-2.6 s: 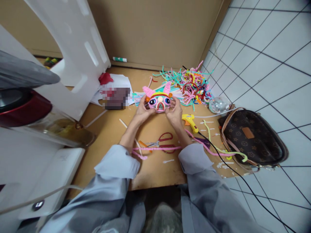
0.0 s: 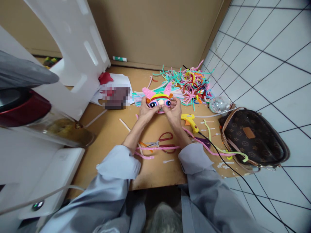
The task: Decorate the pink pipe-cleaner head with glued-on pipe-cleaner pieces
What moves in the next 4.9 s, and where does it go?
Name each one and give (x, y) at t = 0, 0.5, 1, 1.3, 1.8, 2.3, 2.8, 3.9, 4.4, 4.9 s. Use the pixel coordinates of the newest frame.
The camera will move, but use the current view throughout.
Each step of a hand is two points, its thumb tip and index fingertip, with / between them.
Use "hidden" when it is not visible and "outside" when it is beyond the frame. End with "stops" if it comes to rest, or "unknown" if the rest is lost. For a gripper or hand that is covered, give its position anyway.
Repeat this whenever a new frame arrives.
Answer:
right hand: (161, 105)/(171, 97) (162, 105)/(173, 97) (165, 103)/(171, 98) (164, 103)/(171, 98) (161, 105)/(170, 99) (166, 103)/(169, 100) (167, 102)/(169, 100) (165, 102)/(168, 99) (166, 101)/(169, 100) (171, 100)/(173, 98)

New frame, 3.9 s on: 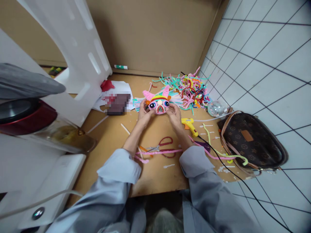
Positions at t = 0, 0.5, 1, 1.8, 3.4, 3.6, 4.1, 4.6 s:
left hand: (156, 110)/(147, 98) (155, 109)/(146, 99) (148, 109)/(145, 103) unknown
right hand: (165, 107)/(168, 104) (165, 107)/(169, 105) (170, 105)/(172, 103) (169, 109)/(166, 111) (173, 126)/(169, 124) (173, 128)/(167, 126) (168, 127)/(162, 125) (164, 131)/(157, 127)

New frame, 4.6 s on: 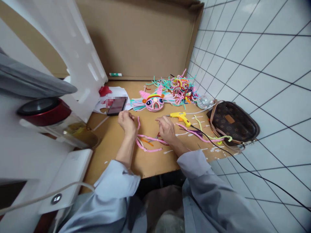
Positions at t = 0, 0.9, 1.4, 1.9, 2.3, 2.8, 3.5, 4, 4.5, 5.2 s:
teal pipe cleaner: hidden hidden hidden (186, 100) (196, 98) (203, 84) (158, 158) (161, 166) (159, 162) (189, 167)
bunch of long pink pipe cleaners: (155, 139) (155, 139) (155, 139) (155, 139) (155, 139) (155, 139) (148, 142) (148, 146) (151, 144) (168, 143)
left hand: (128, 111)/(128, 115) (132, 109)/(129, 116) (132, 107)/(133, 117) (133, 108)/(133, 113) (135, 108)/(136, 115) (140, 108)/(140, 113) (112, 112)/(114, 111) (113, 110)/(113, 110) (126, 104)/(127, 106) (131, 102)/(132, 106)
right hand: (160, 124)/(154, 122) (162, 122)/(156, 120) (190, 104)/(186, 103) (188, 106)/(186, 106) (204, 101)/(203, 97) (220, 83)/(212, 78) (148, 144)/(148, 141) (152, 146)/(152, 146) (155, 146)/(153, 144) (186, 145)/(184, 145)

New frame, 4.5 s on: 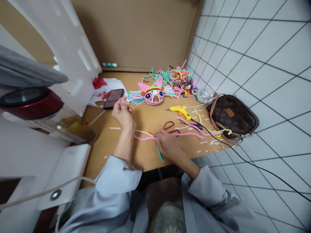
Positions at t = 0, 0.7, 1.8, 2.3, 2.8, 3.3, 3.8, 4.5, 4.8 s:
teal pipe cleaner: (160, 155) (190, 160) (205, 160) (182, 159) (176, 166) (200, 167) (198, 92) (152, 122) (152, 124)
bunch of long pink pipe cleaners: (152, 138) (168, 138) (191, 125) (173, 116) (158, 125) (171, 117) (194, 60) (187, 94) (187, 94)
left hand: (125, 97)/(125, 99) (130, 95)/(131, 99) (142, 102)/(143, 103) (180, 129)/(179, 133) (154, 106)/(153, 110) (125, 105)/(126, 107) (138, 105)/(137, 107) (143, 99)/(141, 106) (139, 99)/(140, 113)
right hand: (155, 140)/(154, 138) (187, 138)/(185, 139) (204, 140)/(202, 133) (187, 136)/(183, 135) (171, 143)/(168, 143) (201, 139)/(197, 144) (208, 70)/(212, 70) (151, 89)/(141, 106) (158, 95)/(145, 104)

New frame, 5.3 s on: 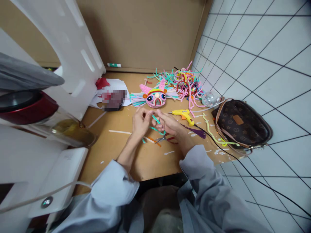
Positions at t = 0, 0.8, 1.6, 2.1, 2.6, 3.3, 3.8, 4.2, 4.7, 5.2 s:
teal pipe cleaner: (156, 128) (173, 124) (172, 125) (171, 124) (163, 124) (163, 131) (165, 133) (165, 132) (166, 133) (166, 130)
left hand: (153, 110)/(149, 118) (134, 105)/(135, 109) (136, 103)/(138, 107) (147, 111)/(149, 110) (145, 109)/(145, 112) (150, 114)/(153, 113) (144, 112)/(146, 117) (141, 109)/(143, 116) (153, 114)/(154, 115) (148, 111)/(146, 118)
right hand: (152, 109)/(151, 117) (158, 111)/(163, 116) (158, 110)/(162, 115) (158, 110)/(161, 115) (153, 116)/(155, 119) (155, 110)/(157, 116) (153, 111)/(154, 117) (154, 112)/(157, 116) (153, 111)/(156, 117) (155, 110)/(157, 115)

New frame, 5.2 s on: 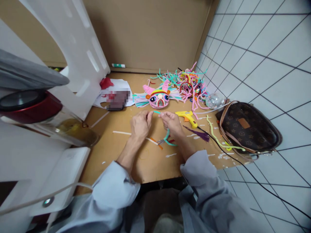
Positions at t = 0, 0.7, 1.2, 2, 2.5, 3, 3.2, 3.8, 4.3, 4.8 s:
teal pipe cleaner: (168, 131) (168, 124) (159, 122) (165, 119) (159, 111) (150, 110) (143, 107) (127, 121) (163, 111) (155, 106)
left hand: (151, 112)/(149, 119) (141, 108)/(141, 113) (147, 107)/(146, 110) (148, 109)/(146, 112) (145, 109)/(147, 111) (128, 106)/(129, 108) (115, 107)/(115, 107) (163, 104)/(164, 106) (159, 107)/(158, 111) (152, 103)/(149, 108)
right hand: (158, 111)/(160, 116) (159, 111)/(161, 117) (156, 118)/(158, 119) (161, 112)/(165, 114) (165, 111)/(168, 114) (162, 114)/(160, 116) (166, 112)/(162, 113) (162, 106)/(159, 108) (165, 106)/(165, 107) (161, 111)/(160, 115)

